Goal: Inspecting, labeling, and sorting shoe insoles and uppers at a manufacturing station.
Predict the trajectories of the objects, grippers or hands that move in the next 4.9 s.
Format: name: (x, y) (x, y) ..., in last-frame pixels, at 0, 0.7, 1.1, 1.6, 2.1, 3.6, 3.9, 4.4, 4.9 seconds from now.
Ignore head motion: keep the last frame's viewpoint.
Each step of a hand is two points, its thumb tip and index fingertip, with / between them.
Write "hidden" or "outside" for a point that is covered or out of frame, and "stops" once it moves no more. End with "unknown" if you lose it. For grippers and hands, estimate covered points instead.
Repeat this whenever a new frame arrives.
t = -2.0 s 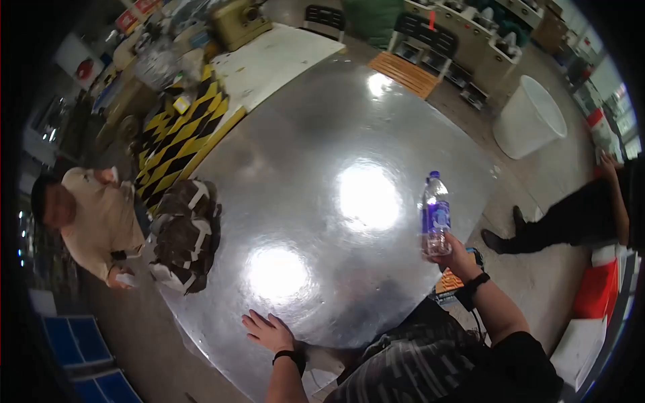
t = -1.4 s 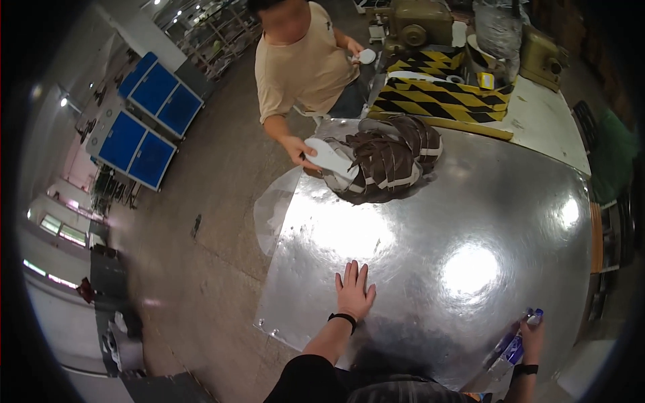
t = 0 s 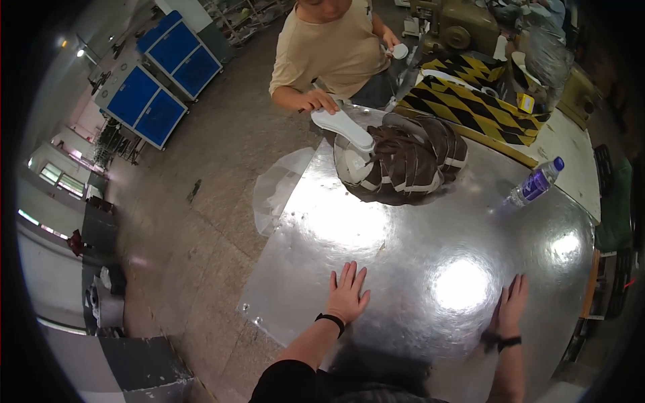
left hand: (367, 292)/(362, 269) (372, 290)/(367, 267) (371, 292)/(369, 270) (316, 220)/(309, 200) (316, 220)/(308, 200) (314, 221)/(306, 201) (315, 219)/(307, 199) (324, 219)/(318, 198) (230, 286)/(236, 284)
right hand: (509, 289)/(521, 276) (501, 303)/(514, 292) (481, 300)/(498, 297) (481, 309)/(497, 305) (484, 310)/(498, 306) (380, 204)/(378, 183) (365, 355)/(372, 356) (331, 393)/(341, 393) (315, 390)/(324, 389)

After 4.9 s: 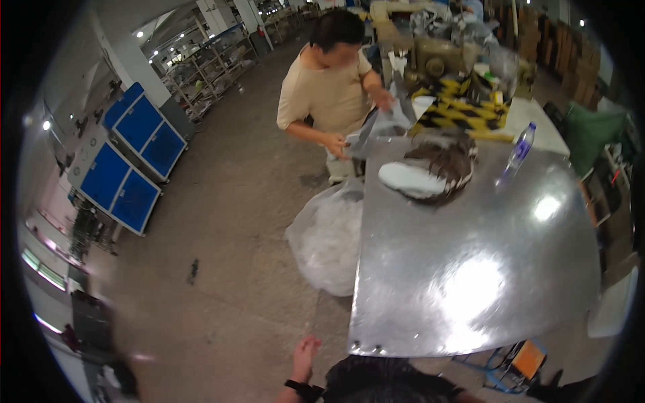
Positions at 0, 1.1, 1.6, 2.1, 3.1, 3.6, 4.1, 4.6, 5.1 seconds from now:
black marker pen: hidden (249, 289) (277, 262) (283, 203) (316, 186) (335, 171) (328, 188) (360, 207) (372, 207)
black marker cap: hidden (233, 287) hidden hidden hidden (326, 163) (332, 205) (368, 174) (359, 198)
banded bundle of white insoles: (405, 84) (405, 84) (405, 84) (405, 84) (405, 84) (405, 84) (405, 84) (367, 132) (359, 141)
left hand: (310, 342)/(314, 339) (241, 291)/(234, 286) (272, 263)/(267, 260) (282, 211)/(286, 207) (310, 178)/(324, 170) (331, 178)/(333, 172) (329, 206)/(330, 207) (370, 174)/(372, 166) (364, 199)/(363, 203)
right hand: (447, 389)/(450, 385) (232, 284)/(232, 286) (261, 258)/(254, 255) (278, 208)/(273, 203) (308, 180)/(309, 198) (320, 159)/(327, 155) (324, 193)/(322, 184) (354, 205)/(353, 204) (368, 201)/(370, 201)

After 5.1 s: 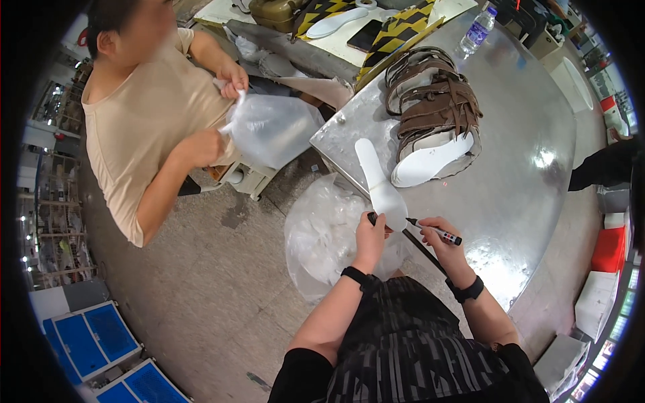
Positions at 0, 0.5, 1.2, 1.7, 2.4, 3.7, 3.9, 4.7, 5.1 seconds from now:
black marker pen: (436, 233) (427, 228) (429, 229) (432, 233) (423, 233) (362, 270) (372, 263) (393, 275) (404, 304)
black marker cap: (372, 217) (377, 212) (377, 212) (378, 213) (271, 195) (288, 275) (314, 277) (321, 246) (325, 242)
banded bundle of white insoles: (381, 186) (381, 185) (382, 185) (383, 185) (286, 167) (311, 247) (342, 250) (377, 259) (395, 277)
left hand: (383, 215)/(381, 217) (387, 212)/(385, 215) (387, 212)/(385, 214) (388, 212)/(386, 214) (283, 189)/(288, 194) (301, 273)/(304, 272) (324, 277)/(324, 274) (332, 243)/(331, 235) (340, 245)/(339, 245)
right hand: (425, 230)/(420, 225) (416, 224)/(414, 218) (417, 223)/(416, 220) (422, 226)/(420, 223) (407, 227)/(404, 224) (348, 265)/(348, 264) (352, 262)/(347, 261) (388, 278)/(388, 271) (400, 304)/(402, 296)

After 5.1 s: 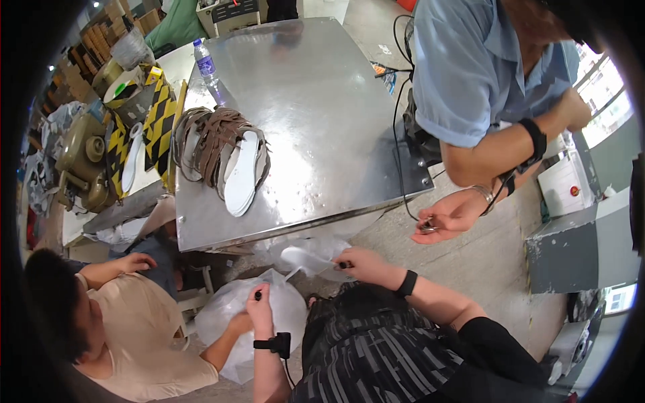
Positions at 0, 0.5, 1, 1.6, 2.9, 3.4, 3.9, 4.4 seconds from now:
black marker pen: (345, 265) (358, 270) (370, 280) (384, 280) (372, 275) (388, 255) (426, 205) (429, 165)
black marker cap: (258, 295) (264, 310) (274, 300) (295, 291) (310, 307) (297, 306) (336, 242) (326, 169)
banded bundle of white insoles: (310, 260) (328, 265) (338, 275) (362, 281) (346, 275) (347, 260) (397, 215) (397, 176)
empty translucent plastic bag: hidden hidden hidden hidden (314, 267) (329, 278) (368, 242) (386, 203)
left hand: (267, 286)/(269, 286) (271, 304)/(265, 295) (278, 301)/(268, 283) (298, 291)/(292, 284) (323, 299)/(327, 297) (320, 292)/(330, 289) (366, 221)/(373, 209) (347, 161)/(346, 158)
right hand: (341, 269)/(336, 263) (356, 274)/(352, 267) (371, 285)/(363, 277) (377, 285)/(375, 280) (360, 283)/(359, 280) (373, 272)/(366, 266) (416, 229)/(412, 224) (417, 187)/(416, 184)

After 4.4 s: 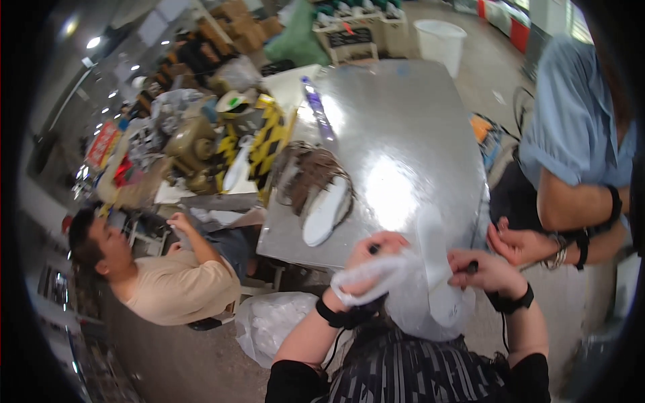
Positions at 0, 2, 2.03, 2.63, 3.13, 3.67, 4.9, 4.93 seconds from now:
black marker pen: (471, 268) (484, 243) (484, 242) (455, 243) (439, 253) (480, 238) (509, 269) (505, 270)
black marker cap: (374, 249) (353, 204) (351, 207) (331, 227) (377, 197) (401, 180) (390, 205) (387, 202)
banded bundle of white insoles: (437, 270) (457, 219) (456, 218) (437, 215) hidden hidden hidden hidden
empty translucent plastic bag: (413, 292) (403, 245) (402, 246) (396, 243) (393, 217) (416, 245) (437, 241) (435, 242)
left hand: (393, 248)/(395, 243) (375, 208)/(381, 202) (374, 214)/(380, 208) (350, 244)/(372, 210) (370, 139)/(379, 126) (404, 181)/(403, 173) (388, 207)/(403, 209) (384, 202)/(400, 205)
right hand: (450, 286)/(452, 282) (464, 239)/(467, 235) (465, 236)/(468, 231) (440, 247)/(441, 239) (448, 255)/(440, 240) (492, 242)/(496, 216) (497, 264)/(499, 259) (495, 265)/(496, 261)

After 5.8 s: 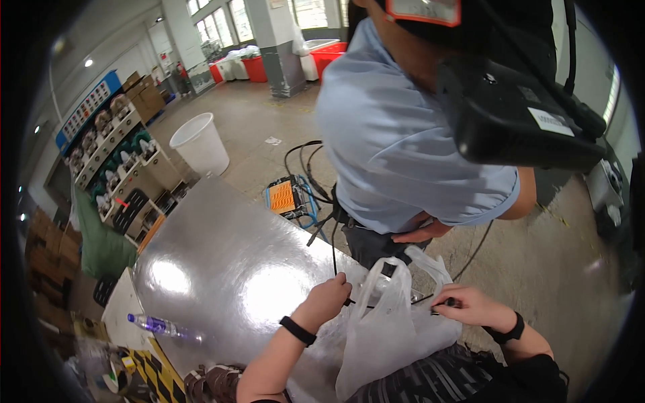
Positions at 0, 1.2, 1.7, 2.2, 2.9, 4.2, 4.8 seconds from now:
black marker pen: (447, 303) (485, 318) (447, 292) (503, 267) (456, 243) (496, 239) (478, 246)
black marker cap: (348, 301) (208, 211) (233, 229) (314, 220) (375, 261) (370, 226) (377, 217)
empty translucent plastic bag: (390, 332) (416, 345) stops
black cable: (368, 306) (200, 250) (219, 242) (360, 182) (287, 240) (384, 239) (403, 209)
black binder clip: hidden hidden hidden (464, 255) (401, 234) (429, 225) (411, 219)
left hand: (337, 294)/(342, 290) (232, 192)/(227, 158) (259, 196)/(265, 191) (329, 194)/(326, 186) (403, 241)/(403, 205) (360, 207)/(391, 173) (382, 192)/(382, 181)
right hand: (438, 312)/(433, 308) (472, 324)/(456, 317) (435, 301)/(425, 293) (468, 261)/(469, 229) (420, 232)/(428, 209) (454, 230)/(472, 209) (442, 229)/(459, 209)

